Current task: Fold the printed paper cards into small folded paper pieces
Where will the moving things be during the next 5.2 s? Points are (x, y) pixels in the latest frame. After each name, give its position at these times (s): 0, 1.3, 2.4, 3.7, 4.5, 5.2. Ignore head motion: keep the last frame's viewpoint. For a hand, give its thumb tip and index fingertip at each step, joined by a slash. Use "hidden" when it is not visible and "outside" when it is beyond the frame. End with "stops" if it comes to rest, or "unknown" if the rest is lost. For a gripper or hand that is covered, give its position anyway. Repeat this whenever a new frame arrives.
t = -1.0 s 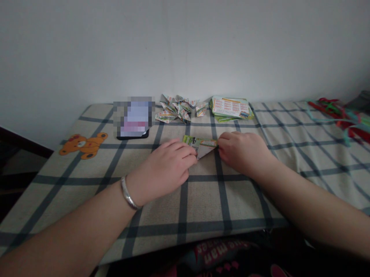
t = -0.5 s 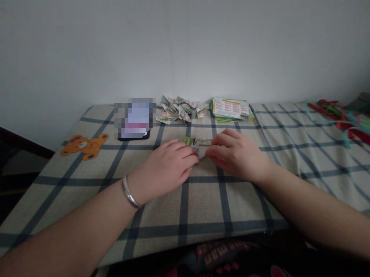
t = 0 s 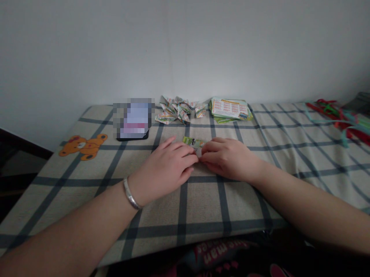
folded green and white printed paper: (198, 148) (198, 149) (197, 150) (197, 150) (196, 153) (200, 156)
left hand: (192, 167)/(196, 164) (189, 161)/(197, 157) (193, 155)/(193, 158) (184, 151)/(188, 145) (187, 157)/(197, 140) (191, 164)/(197, 162)
right hand: (205, 163)/(202, 162) (215, 149)/(209, 147) (203, 159)/(202, 154) (209, 148)/(209, 144) (206, 152)/(200, 140) (209, 150)/(201, 146)

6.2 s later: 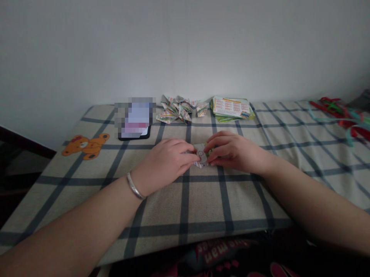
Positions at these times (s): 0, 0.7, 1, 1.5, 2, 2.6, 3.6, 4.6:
left hand: (192, 162)/(198, 161) (191, 164)/(202, 167) (193, 169)/(204, 170) (193, 170)/(204, 173) (198, 176)/(206, 170) (196, 173)/(205, 170) (195, 174)/(202, 170) (192, 171)/(203, 168)
right hand: (211, 165)/(208, 165) (212, 161)/(210, 163) (212, 158)/(210, 160) (207, 156)/(209, 155) (206, 154)/(208, 154) (205, 154)/(208, 154) (202, 151)/(204, 153) (211, 156)/(212, 151)

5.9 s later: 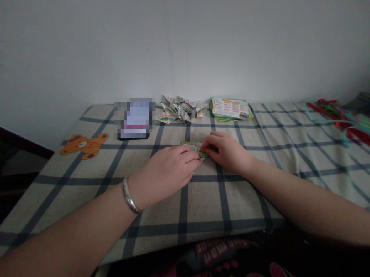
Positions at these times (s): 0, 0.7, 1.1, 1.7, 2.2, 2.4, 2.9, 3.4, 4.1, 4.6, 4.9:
left hand: (194, 171)/(201, 164) (194, 171)/(199, 165) (195, 172)/(200, 164) (195, 171)/(195, 170) (194, 171)/(194, 171) (195, 171)/(195, 171) (195, 171)/(200, 167) (192, 171)/(196, 169) (192, 167)/(194, 161) (197, 166)/(198, 154) (197, 166)/(200, 158)
right hand: (205, 149)/(203, 150) (208, 158)/(201, 162) (208, 157)/(203, 162) (209, 163)/(203, 165) (209, 161)/(203, 164) (213, 160)/(205, 163) (224, 148)/(215, 154) (223, 150)/(218, 155) (213, 149)/(207, 143) (208, 148)/(207, 144) (207, 149)/(206, 147)

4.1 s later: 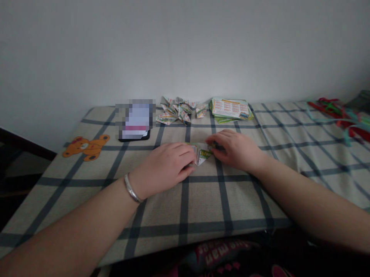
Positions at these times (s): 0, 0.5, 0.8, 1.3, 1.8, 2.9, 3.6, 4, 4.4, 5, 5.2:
folded green and white printed paper: (199, 153) (200, 153) (200, 153) (200, 152) (201, 152) (200, 161) (196, 163) (195, 164) (194, 161) stops
left hand: (192, 168)/(194, 162) (197, 166)/(199, 155) (198, 167)/(200, 159) (192, 164)/(198, 160) (187, 161)/(196, 154) (189, 161)/(196, 159) (189, 160)/(191, 160) (190, 161)/(191, 160) (198, 175)/(194, 161) (193, 169)/(194, 159) (193, 169)/(194, 159)
right hand: (213, 149)/(207, 144) (209, 149)/(207, 145) (207, 150)/(206, 147) (208, 151)/(204, 146) (214, 147)/(203, 143) (210, 158)/(197, 151) (206, 167)/(204, 167) (204, 167)/(205, 168) (202, 167)/(204, 168) (204, 169)/(201, 168) (205, 167)/(202, 168)

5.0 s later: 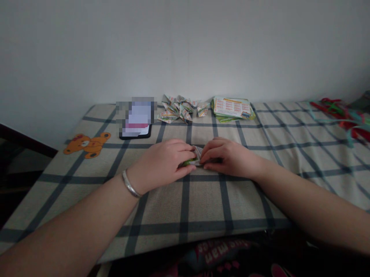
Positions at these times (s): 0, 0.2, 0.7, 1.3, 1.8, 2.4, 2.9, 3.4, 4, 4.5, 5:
left hand: (194, 167)/(196, 157) (194, 168)/(195, 157) (194, 169)/(195, 157) (195, 162)/(193, 160) (193, 158)/(189, 159) (191, 157)/(188, 158) (191, 160)/(192, 156) (190, 160)/(195, 159) (193, 164)/(198, 161) (190, 164)/(195, 162) (186, 162)/(190, 161)
right hand: (205, 167)/(202, 167) (206, 165)/(203, 166) (207, 164)/(203, 166) (203, 159)/(205, 160) (201, 156)/(203, 156) (200, 155)/(203, 156) (201, 155)/(203, 156) (201, 153)/(203, 155) (202, 155)/(201, 155) (204, 163)/(202, 162) (207, 161)/(207, 162)

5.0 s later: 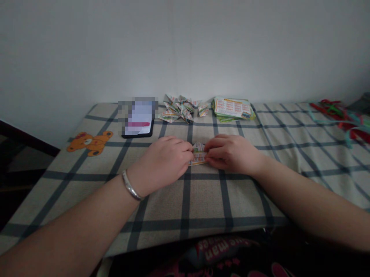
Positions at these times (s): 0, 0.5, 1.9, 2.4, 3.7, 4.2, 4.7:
folded green and white printed paper: (198, 155) (199, 156) (199, 155) (199, 155) (204, 139) (201, 150) (201, 151)
left hand: (188, 161)/(191, 160) (182, 161)/(185, 160) (190, 157)/(194, 146) (193, 158)/(195, 145) (191, 150)/(200, 133) (195, 157)/(199, 156) (195, 160)/(193, 158)
right hand: (208, 160)/(208, 161) (214, 158)/(215, 160) (209, 156)/(211, 149) (211, 152)/(211, 151) (218, 143)/(219, 145) (210, 154)/(209, 154) (207, 161)/(207, 159)

